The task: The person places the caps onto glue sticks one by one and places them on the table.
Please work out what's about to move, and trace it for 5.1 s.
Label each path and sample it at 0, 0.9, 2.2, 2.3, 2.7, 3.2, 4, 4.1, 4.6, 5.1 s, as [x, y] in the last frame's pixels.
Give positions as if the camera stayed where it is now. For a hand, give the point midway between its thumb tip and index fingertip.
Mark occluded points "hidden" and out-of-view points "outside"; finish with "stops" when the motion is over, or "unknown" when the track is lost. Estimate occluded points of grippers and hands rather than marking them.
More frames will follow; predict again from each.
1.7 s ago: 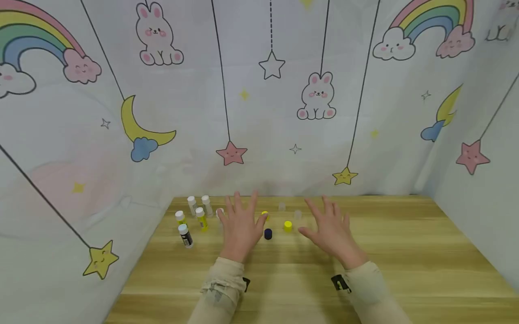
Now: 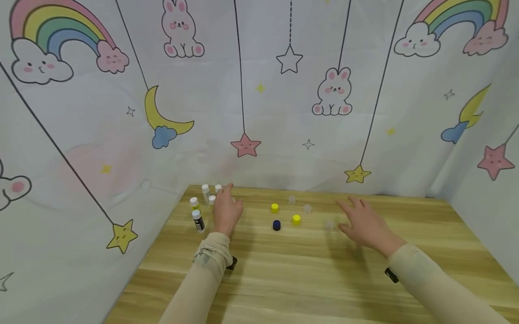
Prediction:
white glue stick: [231, 204] [231, 204] [234, 206] [235, 205] [239, 200] [247, 196] [266, 196] [266, 196] [273, 197] [276, 197]
clear plastic cap: [329, 225] [329, 225] [328, 222] [329, 222] [329, 220] [330, 216] [329, 204] [330, 204] [328, 199] [328, 198]
left hand: [233, 190] [231, 197] [234, 205] [235, 204] [238, 199] [245, 193] [265, 195] [265, 194] [269, 196] [272, 195]
right hand: [331, 213] [320, 218] [322, 220] [323, 220] [323, 217] [321, 214] [321, 201] [321, 200] [319, 197] [319, 195]

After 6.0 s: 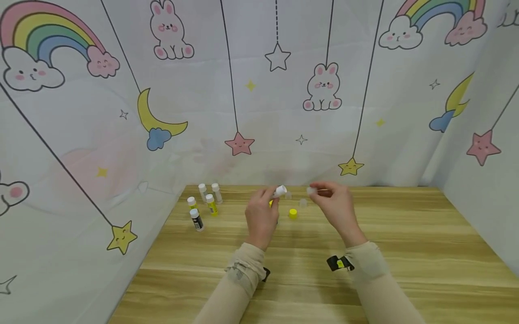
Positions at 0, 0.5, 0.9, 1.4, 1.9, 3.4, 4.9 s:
white glue stick: [277, 193] [284, 194] [287, 196] [290, 196] [291, 198] [293, 200] [295, 203]
clear plastic cap: [311, 192] [307, 192] [306, 193] [304, 194] [301, 194] [301, 196] [301, 200]
left hand: [273, 192] [279, 193] [282, 195] [284, 197] [286, 197] [288, 198] [288, 201]
right hand: [304, 189] [300, 190] [298, 190] [296, 191] [295, 192] [294, 194] [292, 197]

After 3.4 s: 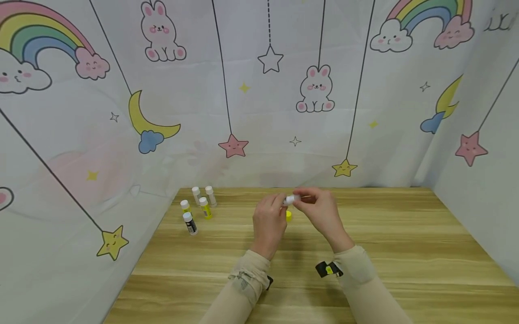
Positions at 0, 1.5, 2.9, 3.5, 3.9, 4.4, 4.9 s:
white glue stick: [287, 202] [289, 205] [294, 211] [325, 212] [346, 215] [373, 220] [389, 222]
clear plastic cap: [295, 198] [295, 202] [307, 203] [338, 205] [358, 209] [386, 213] [402, 214]
left hand: [282, 200] [282, 203] [267, 205] [256, 207] [245, 208] [234, 209] [225, 208]
right hand: [288, 196] [286, 199] [299, 202] [327, 203] [347, 206] [372, 211] [386, 213]

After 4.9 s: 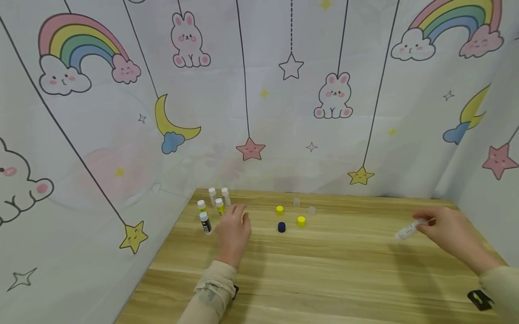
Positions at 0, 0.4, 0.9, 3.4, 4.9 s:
white glue stick: [408, 230] [424, 234] [441, 239] [463, 264] [464, 263]
clear plastic cap: [422, 222] [436, 225] [454, 230] [473, 252] hidden
black glue stick: [206, 223] [206, 223] hidden [204, 217] [213, 213]
left hand: [242, 209] [231, 207] [216, 203] [205, 213] [215, 210]
right hand: [405, 221] [420, 224] [438, 228] [456, 249] [427, 232]

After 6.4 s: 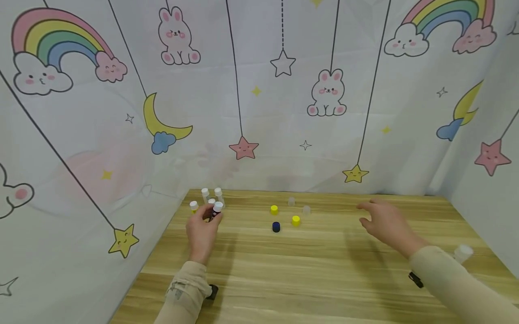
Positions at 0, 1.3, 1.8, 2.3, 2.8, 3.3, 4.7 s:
black glue stick: [215, 212] [221, 211] [225, 210] [227, 211] [231, 211] [231, 210] [238, 212]
left hand: [216, 208] [223, 207] [226, 207] [229, 207] [233, 208] [233, 206] [239, 208]
right hand: [352, 213] [308, 212] [292, 214] [280, 217] [273, 220] stops

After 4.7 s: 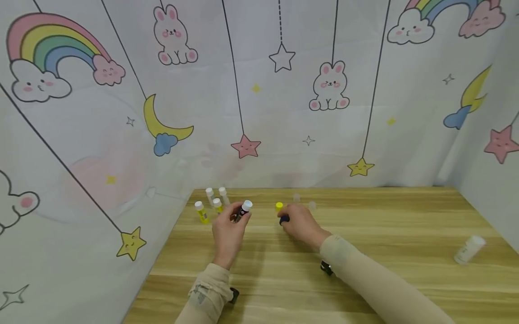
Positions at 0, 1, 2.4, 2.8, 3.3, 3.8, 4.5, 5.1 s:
black glue stick: [242, 212] [250, 212] [263, 213] [267, 214] [271, 215] [275, 216] [280, 217] [281, 218]
dark blue cap: [284, 220] [292, 211] [300, 204] [298, 206] [296, 208] [296, 208] [293, 211] [293, 212]
left hand: [244, 207] [251, 208] [265, 209] [268, 211] [272, 212] [276, 213] [280, 215] [281, 215]
right hand: [275, 218] [283, 209] [293, 202] [291, 202] [290, 204] [289, 205] [287, 207] [286, 209]

